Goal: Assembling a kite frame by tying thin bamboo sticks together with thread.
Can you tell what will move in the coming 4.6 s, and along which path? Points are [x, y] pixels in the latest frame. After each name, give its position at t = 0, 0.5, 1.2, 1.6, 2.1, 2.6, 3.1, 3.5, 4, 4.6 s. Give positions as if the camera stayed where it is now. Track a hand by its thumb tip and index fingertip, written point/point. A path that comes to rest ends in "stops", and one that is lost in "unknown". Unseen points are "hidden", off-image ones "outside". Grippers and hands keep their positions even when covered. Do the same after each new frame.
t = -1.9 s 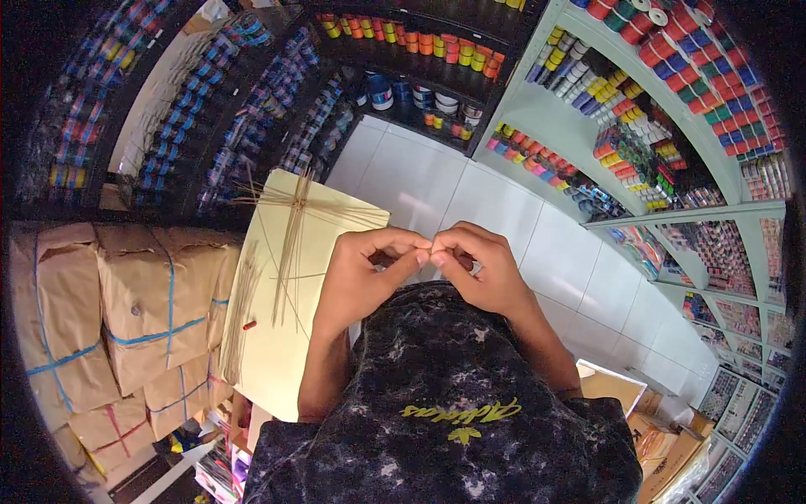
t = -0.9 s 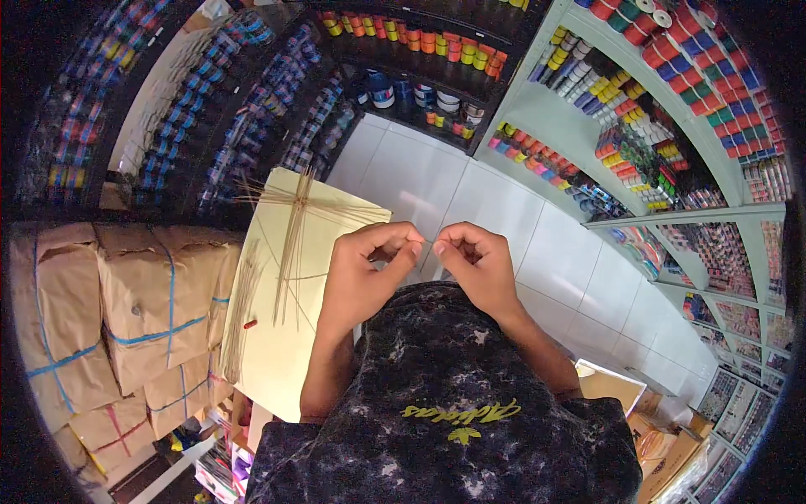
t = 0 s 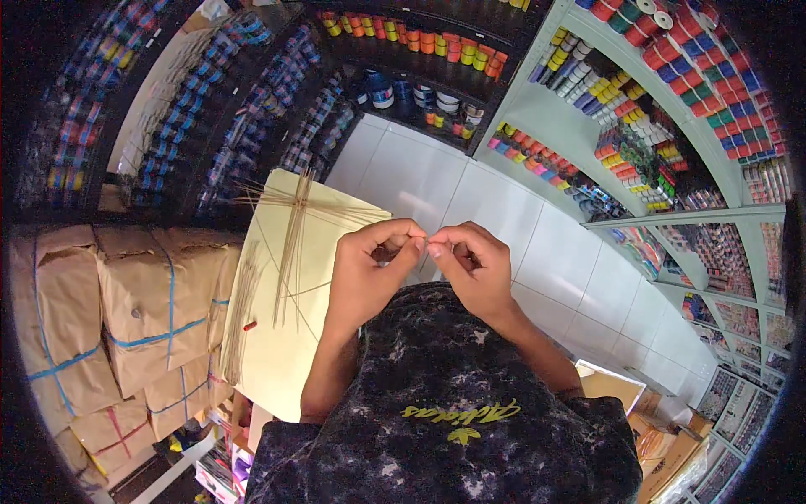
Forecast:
cross-shaped bamboo kite frame: [307, 291] [307, 280] [304, 285] [308, 287] [306, 289] [310, 284] [304, 271] stops
left hand: [420, 244]/[423, 239] [429, 249]/[432, 242] [414, 238]/[416, 229] [419, 239]/[420, 232] [425, 236]/[424, 227] [426, 248]/[429, 237] [427, 259]/[435, 245] stops
right hand: [434, 249]/[437, 239] [436, 246]/[437, 246] [440, 241]/[443, 238] [437, 237]/[440, 239] [436, 238]/[434, 236] [438, 242]/[438, 244] [436, 255]/[435, 256] [436, 258]/[437, 259] [440, 256]/[440, 257] [446, 245]/[442, 246]

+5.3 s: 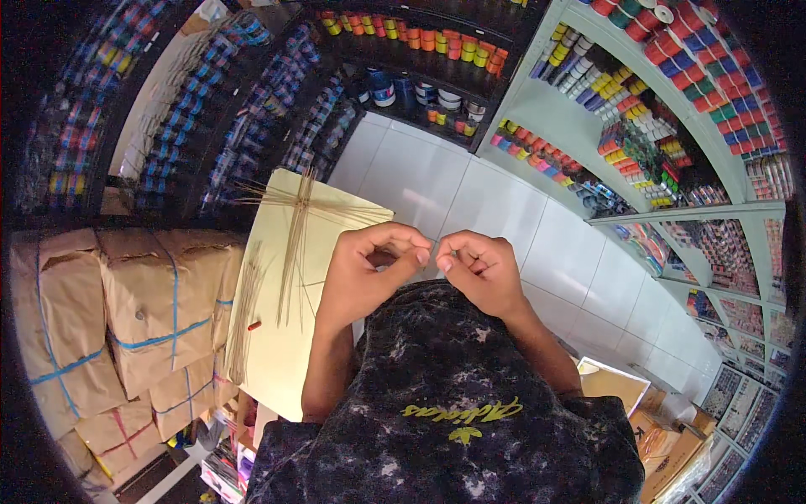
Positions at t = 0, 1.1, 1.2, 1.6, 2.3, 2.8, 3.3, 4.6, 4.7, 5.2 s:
cross-shaped bamboo kite frame: [311, 283] [315, 307] [315, 309] [310, 309] [305, 297] [300, 298] [280, 300] [268, 292] [272, 295] [329, 287]
left hand: [422, 255]/[425, 246] [421, 259]/[426, 248] [421, 259]/[426, 246] [421, 258]/[427, 243] [421, 259]/[426, 248] [406, 259]/[409, 252] [375, 266]/[380, 258] [360, 256]/[363, 254] [367, 246]/[369, 248] [434, 228]/[436, 228]
right hand: [440, 259]/[440, 259] [432, 273]/[418, 225] [428, 276]/[412, 236] [436, 261]/[427, 263] [438, 262]/[428, 214] [423, 257]/[428, 260] [397, 259]/[400, 257] [390, 254]/[395, 254] [403, 245]/[409, 247] [450, 229]/[454, 233]

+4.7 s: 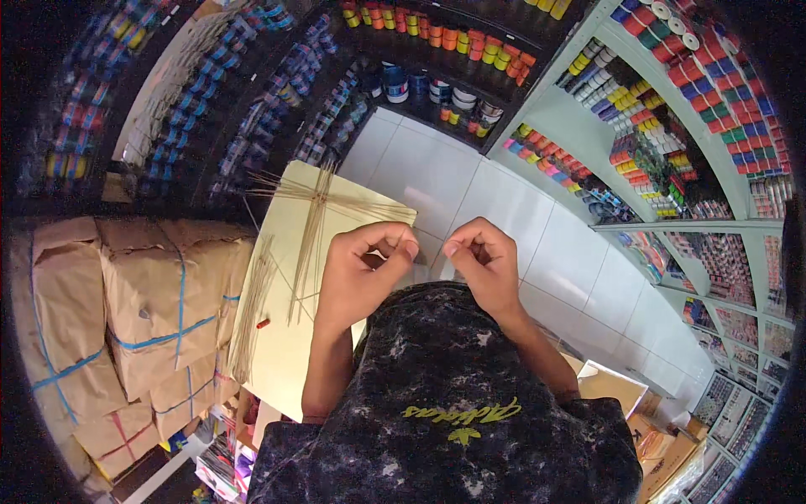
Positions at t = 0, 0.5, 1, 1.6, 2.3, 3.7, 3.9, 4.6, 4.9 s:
cross-shaped bamboo kite frame: [306, 297] [375, 291] [411, 268] [434, 281] [381, 293] [378, 281] [377, 284] [377, 292] [373, 307]
left hand: [412, 248]/[413, 250] [481, 233]/[482, 233] [519, 226]/[519, 218] [536, 230]/[535, 213] [494, 248]/[497, 233] [477, 243]/[480, 232] [478, 245]/[480, 234] [481, 258]/[483, 248] [478, 257]/[480, 254]
right hand: [444, 248]/[450, 251] [492, 234]/[495, 238] [527, 220]/[521, 222] [540, 220]/[533, 223] [505, 240]/[500, 243] [492, 247]/[490, 247] [496, 246]/[494, 248] [491, 246]/[490, 239] [492, 246]/[492, 239]

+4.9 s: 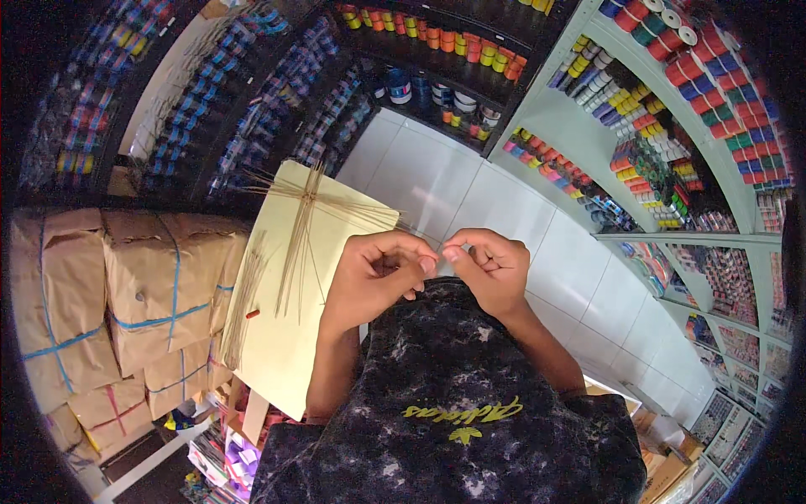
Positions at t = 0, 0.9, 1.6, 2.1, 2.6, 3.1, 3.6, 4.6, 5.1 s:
cross-shaped bamboo kite frame: [325, 302] [309, 309] [314, 292] [331, 282] [324, 283] [327, 272] [328, 275] [321, 279] [320, 284]
left hand: [428, 261]/[433, 258] [428, 274]/[428, 275] [416, 271]/[420, 267] [421, 272]/[421, 262] [420, 260]/[419, 260] [417, 264]/[414, 261] [417, 263]/[417, 262] [416, 285]/[411, 277] [424, 268]/[418, 254]
right hand: [449, 251]/[449, 243] [440, 260]/[438, 252] [446, 261]/[431, 230] [439, 257]/[435, 232] [438, 252]/[440, 227] [437, 249]/[446, 228] [432, 257]/[437, 230] [442, 240]/[455, 232] [437, 246]/[437, 232]

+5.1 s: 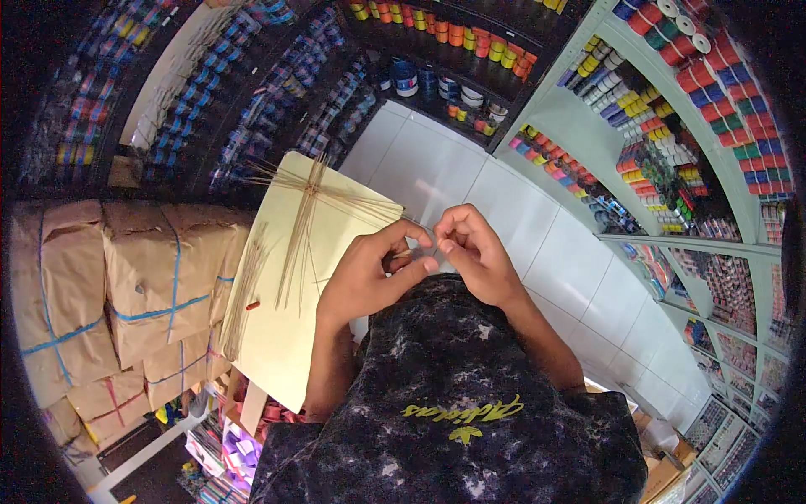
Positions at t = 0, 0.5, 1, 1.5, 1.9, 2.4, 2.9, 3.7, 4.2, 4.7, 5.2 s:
cross-shaped bamboo kite frame: [322, 280] [316, 272] [277, 289] [255, 277] [286, 272] [329, 277] [332, 278] [343, 271] [300, 232] [296, 183] [269, 144]
left hand: [428, 266]/[423, 252] [363, 252]/[359, 261] [254, 243]/[258, 263] [230, 239]/[236, 258] [360, 238]/[359, 252] [418, 256]/[414, 265] [418, 267]/[429, 228] [356, 263]/[376, 270] [292, 230]/[295, 216] [296, 181]/[293, 165] [275, 146]/[272, 130]
right hand: [442, 244]/[442, 230] [457, 247]/[451, 245] [534, 229]/[532, 229] [576, 251]/[577, 253] [538, 208]/[542, 194] [441, 249]/[421, 225] [438, 246]/[441, 239] [445, 234]/[452, 237] [469, 238]/[478, 241] [466, 245]/[477, 246] [495, 246]/[496, 242]

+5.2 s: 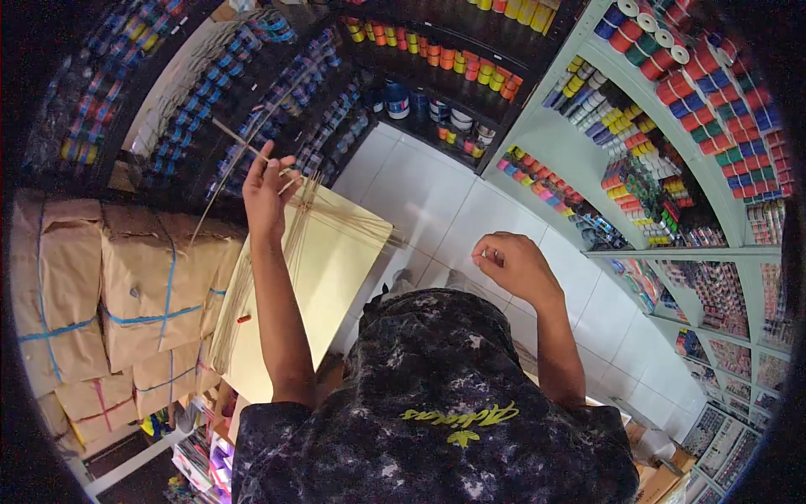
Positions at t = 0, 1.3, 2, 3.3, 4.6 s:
cross-shaped bamboo kite frame: [267, 159] [433, 122] [449, 128] [453, 131] [409, 137]
left hand: [273, 160]/[270, 145] [443, 143]/[457, 120] [459, 157]/[471, 141] [460, 159]/[475, 149] [421, 165]/[438, 148]
right hand: [480, 260]/[482, 256] [461, 141]/[459, 128] [464, 130]/[474, 120] [467, 134]/[474, 126] [524, 128]/[528, 121]

